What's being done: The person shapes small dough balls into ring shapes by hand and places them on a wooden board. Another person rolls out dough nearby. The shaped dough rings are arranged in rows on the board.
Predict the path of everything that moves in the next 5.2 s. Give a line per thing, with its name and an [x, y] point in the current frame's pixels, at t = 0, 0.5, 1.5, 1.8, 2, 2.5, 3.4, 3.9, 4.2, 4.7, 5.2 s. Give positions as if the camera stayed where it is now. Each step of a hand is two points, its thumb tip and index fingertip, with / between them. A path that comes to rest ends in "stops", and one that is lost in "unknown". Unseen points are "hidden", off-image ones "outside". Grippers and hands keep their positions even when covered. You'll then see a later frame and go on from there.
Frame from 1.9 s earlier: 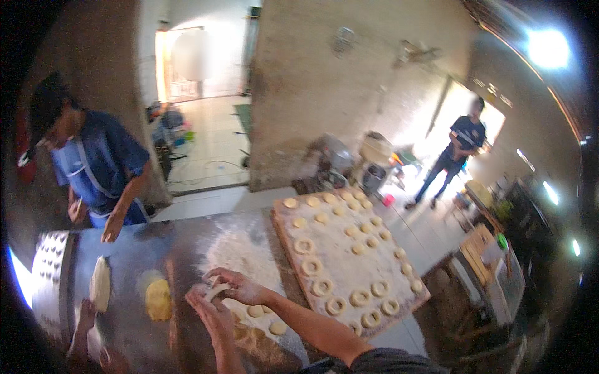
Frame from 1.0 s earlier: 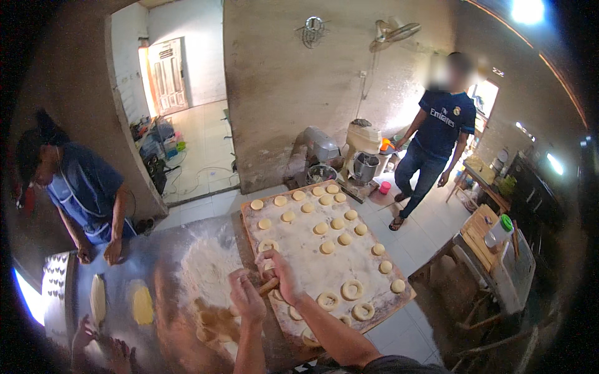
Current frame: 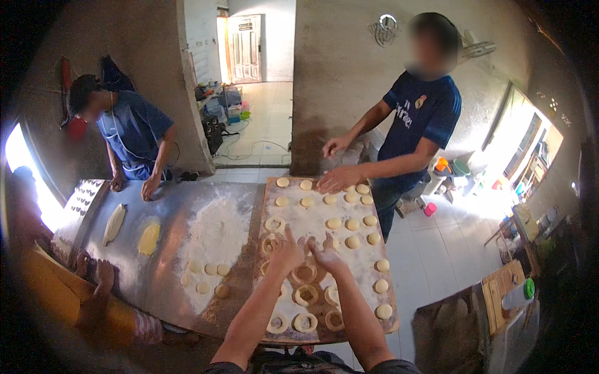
dough piece: [307, 249] [304, 256] [297, 270] stops
dough piece: [224, 269] [224, 269] [221, 256] [210, 250] [218, 249] [262, 255] [336, 247] [327, 257] [331, 269] [326, 270] [326, 270]
dough piece: [381, 286] [381, 286] [381, 286] [381, 286] [381, 286] [381, 286] [381, 286] [381, 286] [381, 286] [380, 273] [222, 246]
dough piece: [382, 266] [382, 266] [382, 266] [382, 266] [382, 266] [382, 266] [382, 266] [382, 266] [382, 266] [378, 255] [225, 270]
left hand: [302, 246]/[288, 230] [293, 266]/[292, 240] [220, 261]/[219, 257] [210, 251]/[204, 242] [208, 246]/[206, 237] [248, 239]/[255, 238] [332, 242]/[330, 237] [319, 268]/[312, 239] [332, 265]/[327, 241] [372, 260]/[373, 241] [236, 277]/[235, 267]
right hand: [308, 244]/[322, 238] [299, 271]/[304, 251] [230, 259]/[234, 247] [215, 241]/[217, 226] [230, 247]/[229, 236] [277, 237]/[270, 226] [341, 238]/[336, 229] [324, 266]/[346, 244] [342, 272]/[357, 252] [369, 275]/[377, 270] [225, 248]/[230, 241]

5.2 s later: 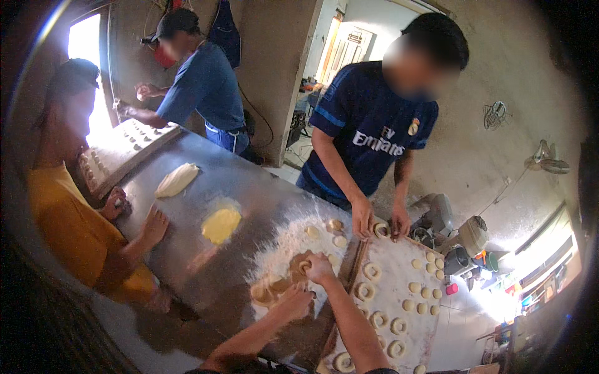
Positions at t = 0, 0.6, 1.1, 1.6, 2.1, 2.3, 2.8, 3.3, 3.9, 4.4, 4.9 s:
dough piece: [305, 266] [315, 261] [332, 282] [412, 327] [427, 328] [424, 325] [413, 325] [414, 328] stops
dough piece: [419, 370] [419, 370] [419, 370] [419, 370] hidden hidden hidden [418, 364] [307, 266] [312, 265] [306, 266]
left hand: [306, 300]/[308, 290] [307, 267]/[301, 262] [326, 276]/[331, 266] [396, 309]/[399, 306] [428, 321]/[426, 317] [430, 314]/[425, 303] [411, 327]/[419, 304] [414, 322]/[418, 304] [283, 282]/[281, 273] [312, 271]/[308, 263] [295, 258]/[300, 252]
right hand: [305, 267]/[311, 261] [315, 248]/[331, 240] [349, 274]/[337, 258] [436, 322]/[423, 296] [436, 325]/[437, 310] [435, 313]/[433, 308] [408, 323]/[427, 310] [411, 363]/[417, 360] [305, 267]/[311, 264] [316, 262]/[324, 255] [317, 264]/[315, 255]

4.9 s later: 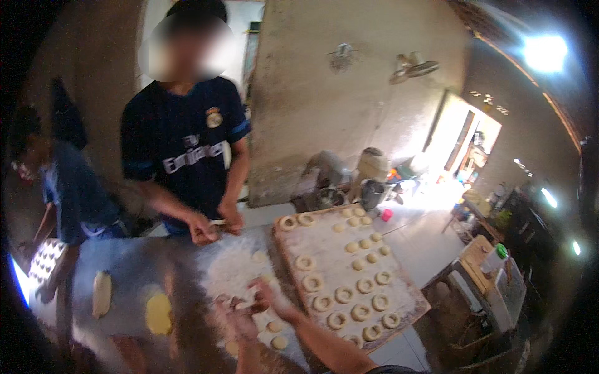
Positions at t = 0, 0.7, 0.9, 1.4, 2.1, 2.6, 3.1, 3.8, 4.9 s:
dough piece: [245, 304] [338, 271] [379, 260] [399, 255] [394, 269] stops
dough piece: [255, 328] [255, 328] [255, 328] [255, 328] [255, 328] [248, 335] [244, 324] [291, 312] [411, 276]
left hand: [231, 304]/[231, 296] [331, 271]/[329, 261] [370, 262]/[369, 254] [398, 245]/[386, 241] [363, 273]/[353, 256] [253, 339]/[238, 334] [250, 328]/[240, 320] [272, 311]/[267, 305] [384, 269]/[370, 264]
right hand: [252, 294]/[245, 287] [339, 271]/[327, 263] [385, 257]/[371, 248] [398, 245]/[394, 245] [370, 279]/[367, 263] [245, 327]/[249, 317] [242, 315]/[243, 292] [293, 300]/[272, 281] [393, 269]/[391, 263]

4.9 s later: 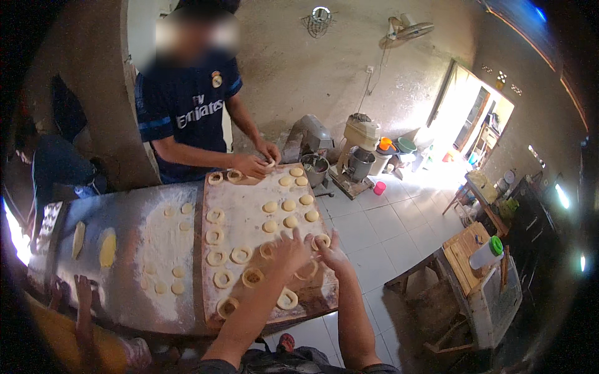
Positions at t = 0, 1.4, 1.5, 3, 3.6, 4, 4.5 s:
dough piece: [178, 272] [149, 256] [146, 251] [311, 249] [337, 257] [333, 257] [330, 261]
dough piece: [313, 252] [306, 267] stops
left hand: [305, 238]/[293, 230] [154, 261]/[152, 257] [150, 259]/[147, 252] [309, 243]/[310, 242] [336, 233]/[328, 233] [326, 262]/[321, 235] [230, 255]/[217, 239]
right hand: [317, 240]/[328, 235] [157, 259]/[162, 249] [155, 244]/[158, 229] [321, 246]/[312, 232] [344, 237]/[352, 234] [328, 262]/[347, 241] [239, 262]/[237, 252]

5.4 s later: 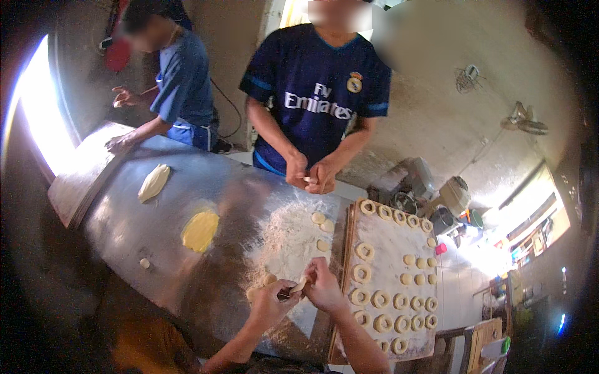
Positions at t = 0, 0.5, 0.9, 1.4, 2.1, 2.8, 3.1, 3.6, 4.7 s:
dough piece: [299, 285] [317, 297] [380, 321] [431, 342] [414, 341] stops
dough piece: [277, 305] [277, 305] [277, 305] [277, 305] [277, 305] [277, 311] [278, 301] [293, 300] [450, 347]
left hand: [301, 296]/[293, 288] [306, 292]/[312, 281] [360, 302]/[363, 296] [435, 330]/[431, 325] [404, 340]/[417, 318] [279, 320]/[268, 308] [278, 308]/[271, 303] [290, 299]/[281, 278] [432, 332]/[427, 332]
right hand: [302, 277]/[309, 265] [326, 286]/[320, 274] [392, 298]/[372, 283] [439, 329]/[429, 318] [405, 342]/[426, 325] [281, 305]/[284, 294] [281, 304]/[285, 292] [290, 298]/[293, 282] [450, 336]/[440, 326]

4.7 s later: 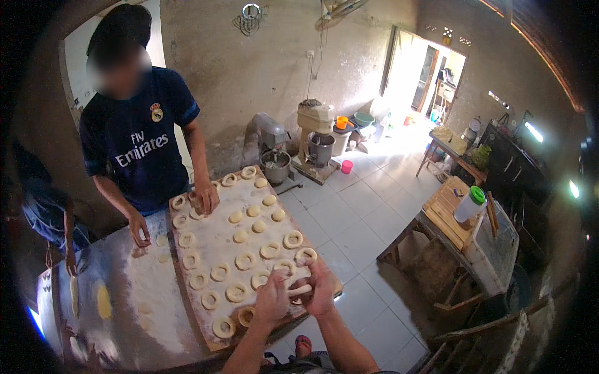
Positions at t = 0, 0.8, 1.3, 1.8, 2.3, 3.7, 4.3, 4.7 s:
dough piece: [299, 283] [321, 275] [317, 277] stops
dough piece: [278, 215] [278, 215] [281, 216] [155, 288] [141, 289] [171, 252] [215, 235] [215, 235]
dough piece: [241, 236] [241, 236] [244, 230] [161, 311] [168, 316] stops
left hand: [281, 273]/[286, 273] [317, 270]/[309, 247] [256, 232]/[246, 222] [178, 314]/[169, 305] [151, 296]/[149, 295] [174, 255]/[175, 253] [203, 228]/[185, 224] [220, 247]/[202, 228]
right hand: [317, 262]/[299, 258] [321, 272]/[334, 248] [277, 219]/[282, 217] [158, 287]/[160, 281] [153, 290]/[157, 285] [185, 238]/[181, 239] [222, 225]/[236, 204] [228, 248]/[231, 225]

